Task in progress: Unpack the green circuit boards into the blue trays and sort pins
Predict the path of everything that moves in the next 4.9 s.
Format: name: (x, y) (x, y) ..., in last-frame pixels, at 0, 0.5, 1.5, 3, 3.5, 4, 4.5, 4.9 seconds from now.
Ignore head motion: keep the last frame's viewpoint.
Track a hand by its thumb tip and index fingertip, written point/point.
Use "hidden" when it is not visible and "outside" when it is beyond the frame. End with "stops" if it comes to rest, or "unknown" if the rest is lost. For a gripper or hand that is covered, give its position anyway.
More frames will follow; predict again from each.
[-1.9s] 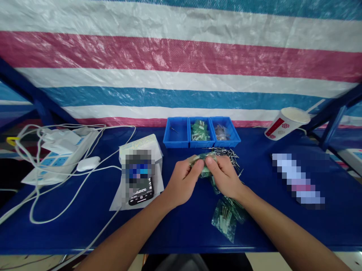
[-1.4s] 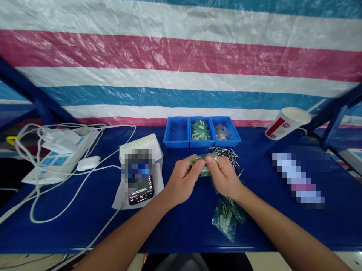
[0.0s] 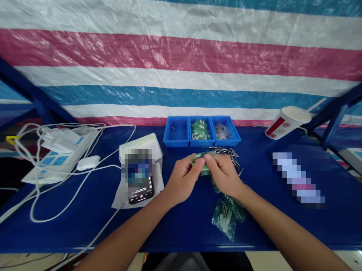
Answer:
green circuit board in clear bag: (203, 164) (204, 163) (202, 157) (199, 130) stops
green circuit board in clear bag: (215, 186) (215, 186) (215, 186) (211, 172) (201, 161) stops
left hand: (203, 158)/(198, 174) (202, 158)/(198, 174) (198, 152)/(192, 169) (197, 155)/(192, 166) (193, 150)/(191, 160) (185, 156)/(189, 148) (190, 158)/(194, 155) (187, 156)/(188, 152)
right hand: (204, 157)/(206, 175) (205, 155)/(208, 175) (205, 154)/(214, 160) (210, 174)/(206, 168) (198, 156)/(196, 150) (201, 153)/(201, 147) stops

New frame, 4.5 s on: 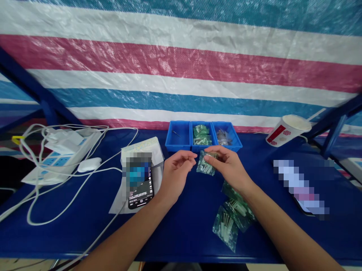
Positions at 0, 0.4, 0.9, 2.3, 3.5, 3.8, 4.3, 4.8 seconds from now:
green circuit board in clear bag: (206, 163) (205, 164) (205, 164) (206, 165) (205, 167) (208, 171) (208, 162) (207, 166)
left hand: (193, 163)/(196, 160) (189, 161)/(190, 157) (195, 156)/(189, 158) (187, 159)/(190, 160) (206, 164)/(206, 177) (209, 167)/(205, 182) (207, 162)/(204, 177) (204, 163)/(204, 178)
right hand: (204, 157)/(204, 153) (203, 159)/(203, 154) (202, 159)/(202, 155) (204, 156)/(202, 155) (207, 153)/(212, 170) (205, 159)/(203, 182) (211, 152)/(214, 172) (209, 155)/(212, 175)

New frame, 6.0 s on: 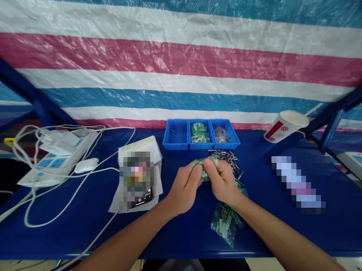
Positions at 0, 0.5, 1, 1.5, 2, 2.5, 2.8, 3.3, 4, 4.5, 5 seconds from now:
green circuit board in clear bag: (204, 168) (200, 164) stops
left hand: (202, 164)/(198, 183) (197, 158)/(195, 176) (195, 154)/(191, 171) stops
right hand: (204, 161)/(204, 178) (204, 155)/(203, 166) (204, 153)/(204, 162) (203, 155)/(208, 164) (204, 156)/(210, 167) (203, 156)/(208, 167) (202, 156)/(205, 164) (200, 157)/(203, 167) (201, 157)/(204, 167) (200, 157)/(202, 166) (200, 157)/(201, 165)

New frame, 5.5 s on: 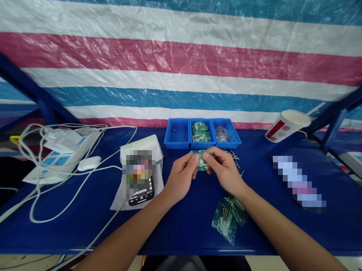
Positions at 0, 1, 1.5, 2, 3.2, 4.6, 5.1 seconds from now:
green circuit board in clear bag: (201, 160) (200, 156) (200, 157) (203, 158) (206, 152) (201, 131) (201, 131)
left hand: (198, 155)/(194, 171) (196, 153)/(190, 170) (196, 152)/(186, 169) (185, 146)/(185, 163) (191, 162)/(192, 157) (193, 164)/(196, 161) (194, 164)/(199, 163)
right hand: (203, 154)/(204, 163) (202, 154)/(203, 160) (205, 149)/(204, 154) (209, 150)/(213, 154) (213, 145)/(216, 149) (196, 149)/(197, 140) (198, 148)/(199, 139)

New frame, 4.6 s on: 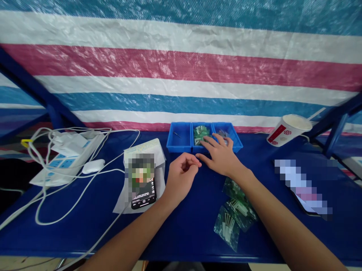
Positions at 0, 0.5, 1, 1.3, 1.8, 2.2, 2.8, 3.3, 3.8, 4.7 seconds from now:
green circuit board in clear bag: (231, 188) (231, 188) (231, 188) (234, 187) (222, 176) (205, 165) (203, 162) stops
left hand: (195, 168)/(198, 165) (196, 168)/(201, 167) (197, 163)/(206, 167) (195, 161)/(202, 162) (203, 162)/(207, 161) (201, 160)/(196, 172) (199, 156)/(199, 173) (204, 161)/(203, 172) (206, 164)/(202, 174) (207, 164)/(201, 172)
right hand: (198, 153)/(199, 143) (200, 152)/(201, 142) (228, 152)/(230, 159) (231, 197)/(233, 188) (229, 174)/(223, 175) (205, 155)/(202, 158) (209, 154)/(209, 171) (205, 160)/(208, 173) (207, 159)/(213, 175) (211, 157)/(215, 173)

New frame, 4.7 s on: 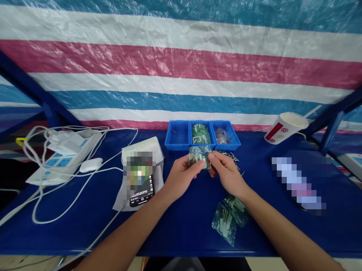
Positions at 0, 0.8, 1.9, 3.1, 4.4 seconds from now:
left hand: (205, 162)/(199, 170) (199, 158)/(197, 167) (199, 159)/(194, 169) (199, 157)/(195, 168) (202, 162)/(200, 171)
right hand: (209, 154)/(213, 171) (200, 162)/(206, 172) (201, 164)/(207, 172) (200, 164)/(202, 172) (207, 154)/(206, 157)

